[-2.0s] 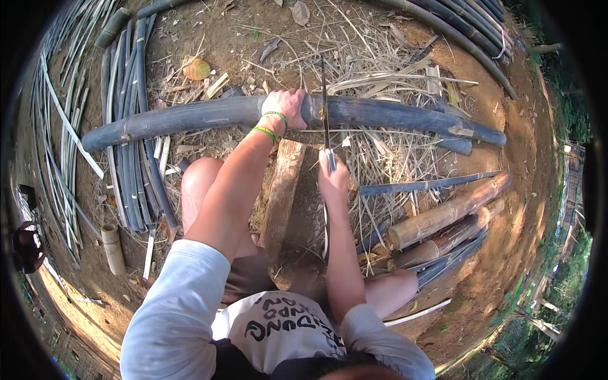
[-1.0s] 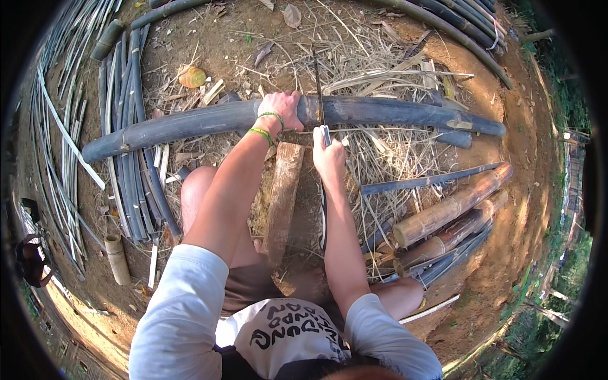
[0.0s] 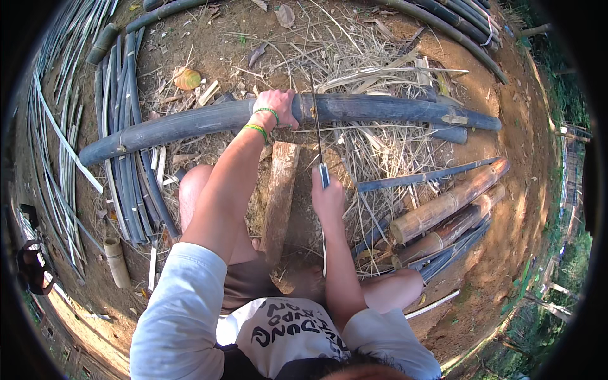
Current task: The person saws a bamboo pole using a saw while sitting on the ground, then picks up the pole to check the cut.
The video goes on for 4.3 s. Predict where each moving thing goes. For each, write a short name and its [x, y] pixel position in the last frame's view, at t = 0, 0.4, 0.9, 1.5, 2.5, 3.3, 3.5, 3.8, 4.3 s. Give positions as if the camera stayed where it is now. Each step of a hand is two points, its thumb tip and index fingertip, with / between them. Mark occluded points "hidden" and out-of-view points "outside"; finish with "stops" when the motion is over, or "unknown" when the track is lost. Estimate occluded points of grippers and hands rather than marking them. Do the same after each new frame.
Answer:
hand saw with blue and white handle: [322, 162] [320, 145] [319, 167] [319, 158] [317, 121] [319, 162] [321, 124] [322, 142] [322, 130]
left hand: [294, 127]/[286, 100] [294, 126]/[287, 100] [293, 127]/[285, 101] [293, 126]/[287, 98] [294, 121]/[286, 96] [291, 119]/[290, 92] stops
right hand: [316, 167]/[318, 182] [314, 151]/[316, 167] [312, 174]/[316, 188] [313, 161]/[316, 175] [310, 124]/[313, 141] [313, 167]/[316, 183] [313, 129]/[315, 146] [315, 148]/[314, 167] [314, 134]/[316, 152]

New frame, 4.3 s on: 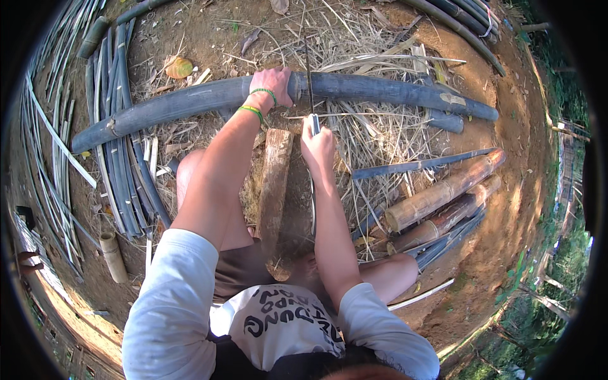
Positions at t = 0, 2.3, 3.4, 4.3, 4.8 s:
hand saw with blue and white handle: [313, 116] [311, 190] [304, 145] [304, 150] [303, 143]
short tan bamboo segment: hidden [307, 281] [302, 298] [298, 299] hidden
right hand: [305, 120]/[308, 138] [299, 146]/[302, 149] [293, 158]/[302, 165] [292, 160]/[299, 169] [292, 154]/[297, 170]

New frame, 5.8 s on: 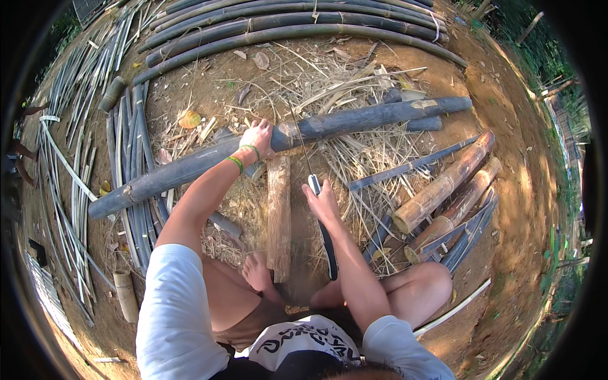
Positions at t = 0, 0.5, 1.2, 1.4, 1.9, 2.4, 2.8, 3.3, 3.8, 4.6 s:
hand saw with blue and white handle: [313, 177] [304, 199] [313, 202] [308, 195] [303, 189] [297, 195] stops
thick dark bamboo pole: [285, 136] [276, 156] [276, 150] [276, 150] [270, 147] [276, 147] stops
left hand: [271, 156]/[269, 127] [264, 179]/[260, 149] [291, 222]/[295, 206] [290, 211]/[291, 198] [266, 168]/[257, 135] [263, 169]/[260, 135] [270, 166]/[264, 134] [265, 170]/[260, 135] [255, 150]/[248, 124] [268, 170]/[261, 139]
right hand: [305, 184]/[321, 184] [299, 209]/[309, 208] [304, 207]/[312, 208] [299, 203]/[307, 205] [295, 194]/[305, 199] [291, 200]/[297, 208] [290, 200]/[298, 205] [289, 198]/[297, 204] [289, 197]/[298, 201] [293, 205]/[299, 204]

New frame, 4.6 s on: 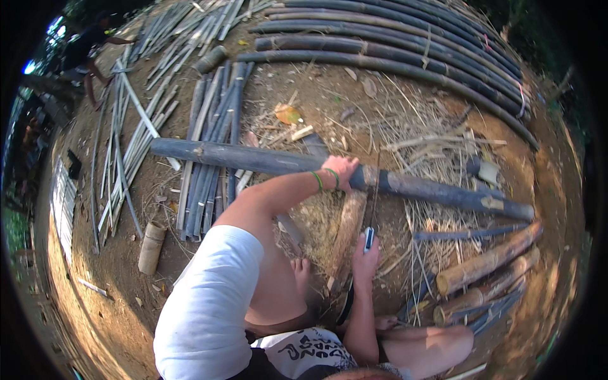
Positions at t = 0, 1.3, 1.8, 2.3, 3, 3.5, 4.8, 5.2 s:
hand saw with blue and white handle: [370, 229] [377, 211] [380, 202] [380, 189] [385, 193] [382, 189] [383, 193] [380, 219]
left hand: [350, 195]/[353, 164] [353, 188]/[356, 163] [355, 189]/[357, 164] [356, 195]/[357, 168] [360, 194]/[360, 169] [360, 193]/[359, 168] [364, 192]/[361, 166] [359, 190]/[356, 163]
right hand: [364, 236]/[368, 237] [370, 219]/[372, 228] [373, 210]/[374, 222] [374, 194]/[379, 203] [377, 200]/[381, 210] [377, 198]/[381, 208] [376, 203]/[379, 213] [373, 225]/[376, 235]

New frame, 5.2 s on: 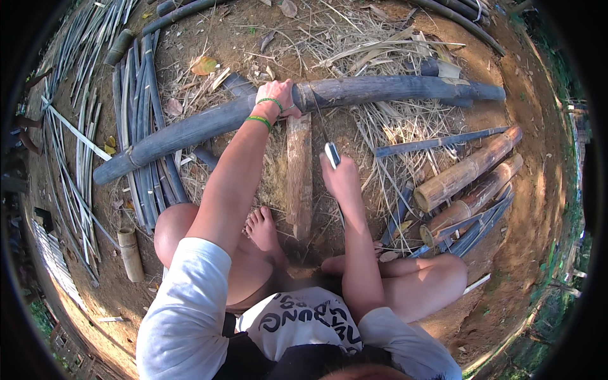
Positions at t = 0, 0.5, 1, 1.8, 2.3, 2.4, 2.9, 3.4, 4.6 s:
hand saw with blue and white handle: [330, 144] [331, 147] [330, 142] [324, 114] [322, 111] [329, 112] [328, 111] [335, 110] [328, 113]
thick dark bamboo pole: [303, 96] [303, 95] [307, 98] [287, 112] stops
long dark split bamboo strip: [158, 118] [158, 118] [158, 118] [149, 130] [149, 132] [155, 137] [184, 238] [201, 291] [119, 199]
left hand: [300, 118]/[290, 90] [299, 117]/[288, 90] [302, 120]/[290, 94] [190, 184]/[179, 190] [192, 203]/[183, 208] [201, 215]/[194, 223] [229, 341]/[227, 346] [245, 352]/[246, 359] [182, 252]/[181, 256]
right hand: [323, 153]/[331, 164] [323, 154]/[330, 164] [323, 155]/[331, 162] [321, 122]/[329, 134] [315, 118]/[323, 132] [324, 118]/[331, 132] [321, 118]/[327, 131] [323, 118]/[331, 129] [318, 119]/[326, 130]

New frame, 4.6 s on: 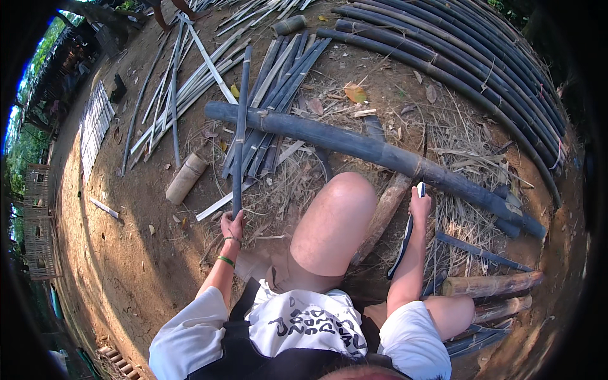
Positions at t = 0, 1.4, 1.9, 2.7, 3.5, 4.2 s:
hand saw with blue and white handle: [421, 184] [422, 188] [422, 190] [410, 208] [423, 231] [424, 221]
thick dark bamboo pole: [411, 165] [411, 165] [420, 171] [419, 164] [435, 175] [435, 173]
left hand: [239, 210]/[234, 213] [358, 136]/[365, 114] [404, 182]/[415, 147] [402, 178]/[409, 152] [419, 185]/[427, 163] [418, 182]/[425, 160]
right hand: [412, 184]/[412, 196] [414, 188]/[412, 199] [410, 187]/[410, 197] [402, 213]/[401, 224] [415, 235]/[412, 245] [418, 221]/[413, 233]

